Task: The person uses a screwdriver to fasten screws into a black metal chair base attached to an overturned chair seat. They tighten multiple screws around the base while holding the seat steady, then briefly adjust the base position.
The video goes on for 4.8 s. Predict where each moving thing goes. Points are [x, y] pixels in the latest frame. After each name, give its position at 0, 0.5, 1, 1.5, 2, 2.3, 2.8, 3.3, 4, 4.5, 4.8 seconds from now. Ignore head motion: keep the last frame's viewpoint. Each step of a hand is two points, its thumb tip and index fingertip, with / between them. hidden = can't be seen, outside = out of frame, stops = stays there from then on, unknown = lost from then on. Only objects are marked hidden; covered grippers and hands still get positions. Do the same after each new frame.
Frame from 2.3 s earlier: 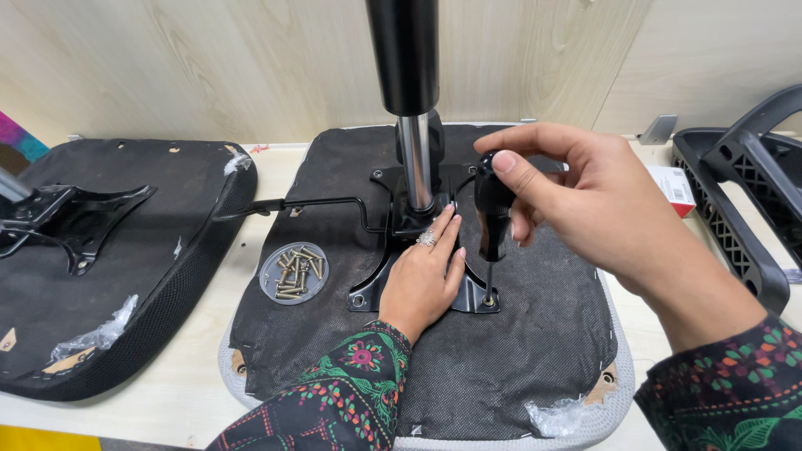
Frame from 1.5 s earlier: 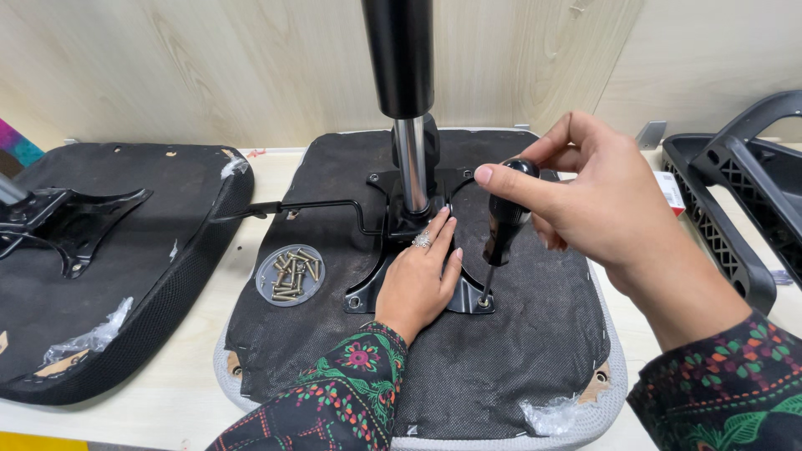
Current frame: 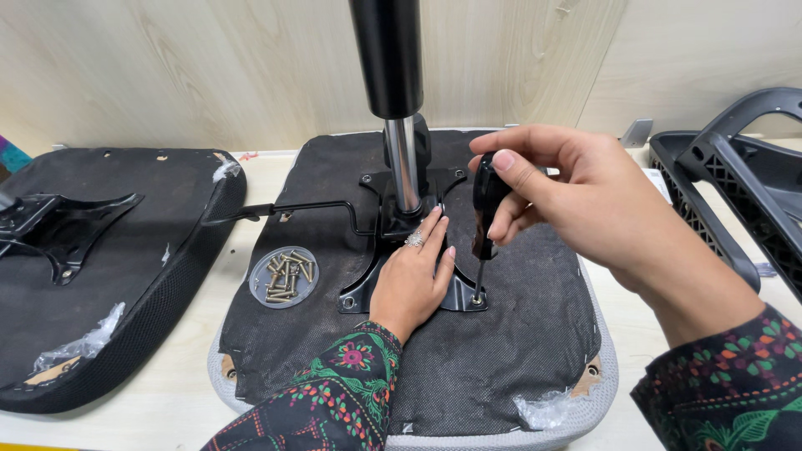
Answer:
right hand: [500, 160]/[476, 155] [488, 171]/[481, 155] [487, 175]/[512, 169] [510, 155]/[495, 165] [506, 153]/[486, 155] [498, 166]/[513, 166] [496, 166]/[504, 162] [501, 162]/[487, 158] [496, 175]/[498, 160] [506, 161]/[498, 147] [499, 172]/[519, 161]

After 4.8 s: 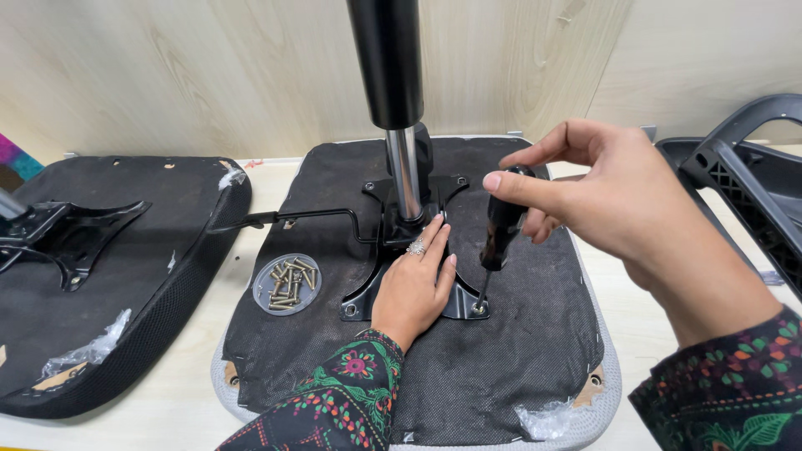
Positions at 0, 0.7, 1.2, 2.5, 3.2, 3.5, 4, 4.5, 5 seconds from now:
black-handled screwdriver: [501, 229] [497, 227] [493, 225] [496, 220] [484, 219] [487, 216] [497, 217] stops
left hand: [452, 259]/[445, 225] [453, 259]/[445, 225] [452, 260]/[445, 227] [498, 254]/[510, 249] [486, 248]/[502, 248] [488, 246]/[504, 246] [495, 246]/[511, 249] [493, 248]/[508, 251] [469, 238]/[483, 238]
right hand: [501, 182]/[521, 171] [493, 179]/[500, 172] [498, 177]/[486, 164] [495, 169]/[507, 160] [476, 170]/[482, 147] [484, 171]/[487, 157] [503, 170]/[497, 159] [502, 177]/[509, 162] [516, 180]/[509, 163]

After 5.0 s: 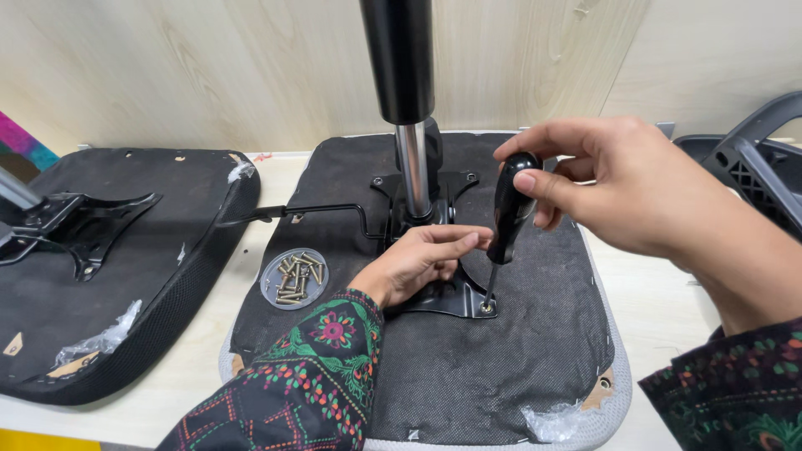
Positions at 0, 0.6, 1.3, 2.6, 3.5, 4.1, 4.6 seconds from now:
black-handled screwdriver: [508, 222] [512, 219] [500, 226] [511, 224] [444, 212] [275, 280] [149, 325]
left hand: [475, 239]/[490, 238] [465, 248]/[477, 248] [462, 251]/[474, 248] [472, 254]/[482, 253] [435, 209]/[469, 253] [302, 270]/[321, 315] [220, 306]/[239, 300]
right hand: [522, 180]/[516, 163] [509, 179]/[518, 153] [500, 186]/[511, 169] [518, 167]/[519, 156] [419, 168]/[444, 140] [187, 261]/[241, 231] [116, 296]/[167, 298]

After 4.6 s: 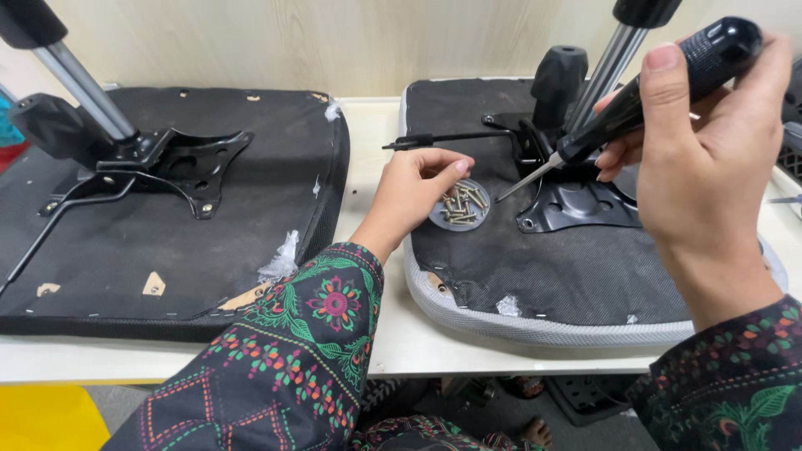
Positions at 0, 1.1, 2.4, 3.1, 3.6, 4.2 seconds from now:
black-handled screwdriver: [627, 110] [594, 178] [588, 180] [587, 177] [592, 179] [597, 178]
black metal chair base with gas cylinder: [560, 157] [578, 123] [574, 128] [574, 124] [577, 129] [571, 125]
left hand: [466, 165]/[470, 164] [539, 204]/[525, 169] [528, 176]/[518, 175] [523, 196]/[518, 175] [493, 140]/[492, 139] [487, 161]/[481, 151]
right hand: [663, 57]/[695, 67] [556, 196]/[586, 159] [554, 198]/[579, 161] [551, 196]/[574, 159] [553, 197]/[576, 161] [553, 197]/[584, 166]

